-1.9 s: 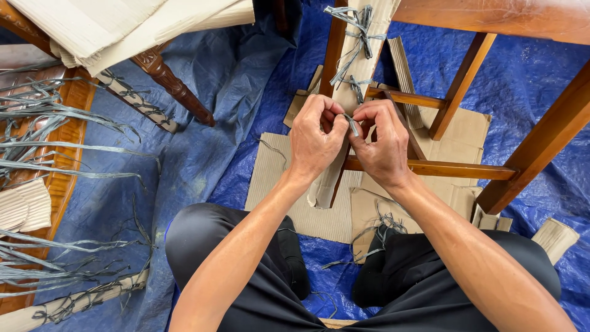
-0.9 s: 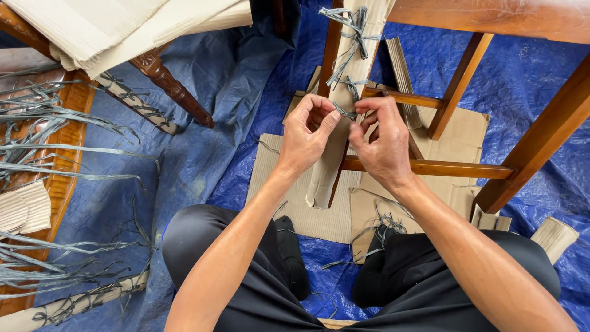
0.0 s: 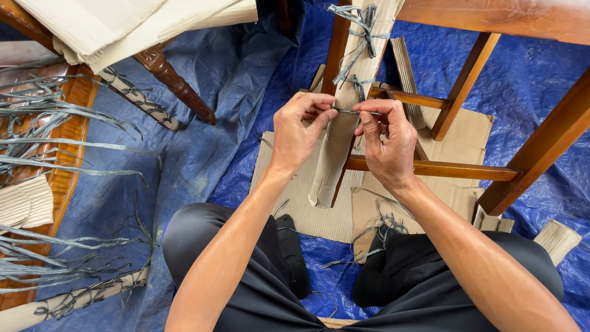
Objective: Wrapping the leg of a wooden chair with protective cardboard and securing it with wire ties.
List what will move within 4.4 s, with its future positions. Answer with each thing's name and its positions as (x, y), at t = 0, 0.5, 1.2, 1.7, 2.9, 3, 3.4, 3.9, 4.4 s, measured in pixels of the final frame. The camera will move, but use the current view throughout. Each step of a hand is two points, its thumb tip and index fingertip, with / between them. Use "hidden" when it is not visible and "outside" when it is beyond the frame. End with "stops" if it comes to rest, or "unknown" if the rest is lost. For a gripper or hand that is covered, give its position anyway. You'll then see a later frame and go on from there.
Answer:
gray-blue tie strip: (346, 111) (339, 109) (346, 109) (345, 109) (343, 114) (348, 116) (334, 112) (336, 110) (342, 110)
left hand: (336, 109)/(332, 101) (320, 99)/(314, 104) (313, 91)/(318, 97) (343, 111)/(344, 108) (344, 116)/(337, 118) (344, 113)/(340, 113) (332, 114)/(332, 114) (332, 113)/(333, 109) (338, 115)/(339, 108)
right hand: (364, 109)/(361, 110) (352, 114)/(350, 114) (364, 116)/(364, 121) (351, 106)/(350, 107) (336, 113)/(334, 111) (338, 112)/(335, 111) (340, 108)/(335, 110) (340, 110)/(336, 109) (342, 108)/(338, 106)

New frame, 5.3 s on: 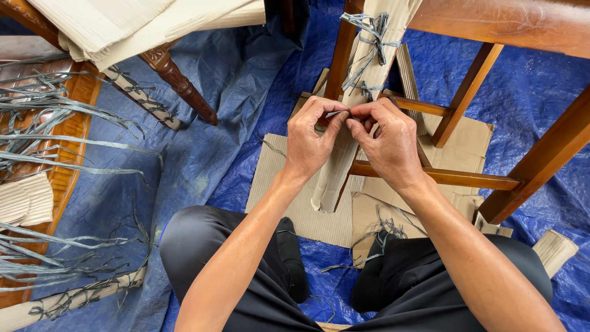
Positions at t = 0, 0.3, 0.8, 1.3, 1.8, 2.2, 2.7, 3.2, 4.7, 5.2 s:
gray-blue tie strip: (345, 112) (344, 112) (346, 112) (345, 109) (348, 109) (350, 113) (349, 114) (352, 113) (358, 106) (358, 106)
gray-blue tie strip: hidden hidden hidden hidden hidden hidden hidden hidden (282, 201) (318, 181)
left hand: (345, 110)/(347, 110) (338, 112)/(325, 105) (352, 120)/(347, 119) (351, 119)/(346, 118) (354, 118)/(347, 115) (351, 121)/(346, 118) (345, 118)/(344, 118) (345, 116)/(343, 117) (289, 215)/(283, 212) (317, 196)/(322, 176)
right hand: (351, 120)/(351, 114) (355, 116)/(351, 115) (354, 116)/(353, 116) (358, 113)/(352, 114) (361, 118)/(354, 118) (360, 110)/(350, 102) (356, 109)/(349, 100) (366, 108)/(367, 110) (367, 151)/(378, 160) (365, 159)/(348, 148)

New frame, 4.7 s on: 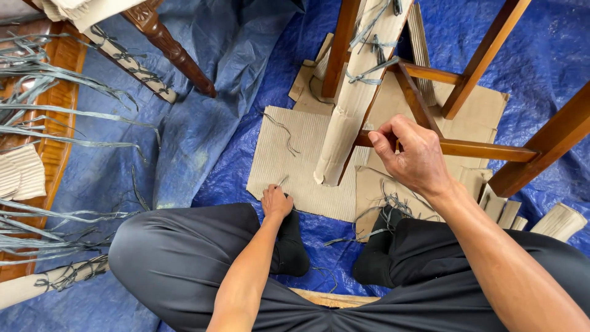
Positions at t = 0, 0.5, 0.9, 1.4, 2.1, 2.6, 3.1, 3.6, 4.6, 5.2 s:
gray-blue tie strip: (281, 183) (318, 162) (418, 93) (385, 116) (368, 116) (345, 109) (329, 110) (353, 103) (349, 118) (345, 107)
left hand: (289, 197)/(283, 193) (317, 177)/(322, 156) (325, 124)/(334, 111) (341, 76)/(349, 81) (302, 84)/(312, 97) (344, 117)/(345, 121) (365, 131)/(369, 129) (354, 101)/(361, 100) (345, 101)/(339, 123) (315, 90)/(327, 96)
right hand: (371, 130)/(382, 139) (369, 137)/(351, 125) (417, 97)/(402, 103) (371, 101)/(368, 109) (387, 125)/(367, 119) (357, 120)/(351, 116) (350, 120)/(338, 112) (347, 117)/(353, 129) (353, 112)/(350, 115) (361, 118)/(363, 120)

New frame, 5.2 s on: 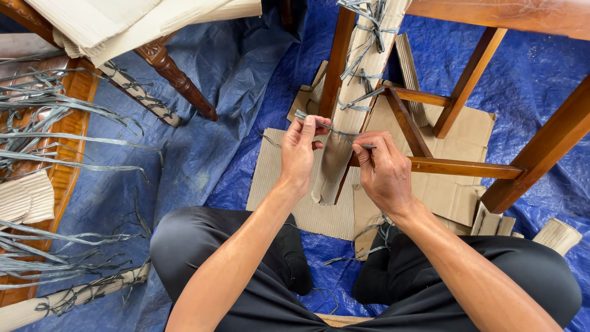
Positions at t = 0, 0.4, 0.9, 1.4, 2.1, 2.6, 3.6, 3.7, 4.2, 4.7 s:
gray-blue tie strip: (339, 133) (341, 136) (346, 133) (341, 136) (350, 146) (338, 138) (339, 135) (337, 137) (344, 138) (343, 139)
left hand: (311, 117)/(323, 122) (307, 113)/(319, 122) (345, 136)/(347, 135) (319, 119)/(330, 126) (351, 146)/(354, 142) (330, 132)/(337, 129) (333, 135)/(339, 130) (336, 137)/(340, 132) (339, 132)/(336, 137) (343, 130)/(340, 133)
right hand: (355, 143)/(357, 145) (362, 146)/(364, 152) (349, 135)/(347, 132) (348, 135)/(342, 135) (343, 140)/(337, 135) (340, 138)/(337, 140) (339, 141)/(342, 142) (340, 141)/(341, 140) (345, 129)/(346, 130) (342, 132)/(346, 135)

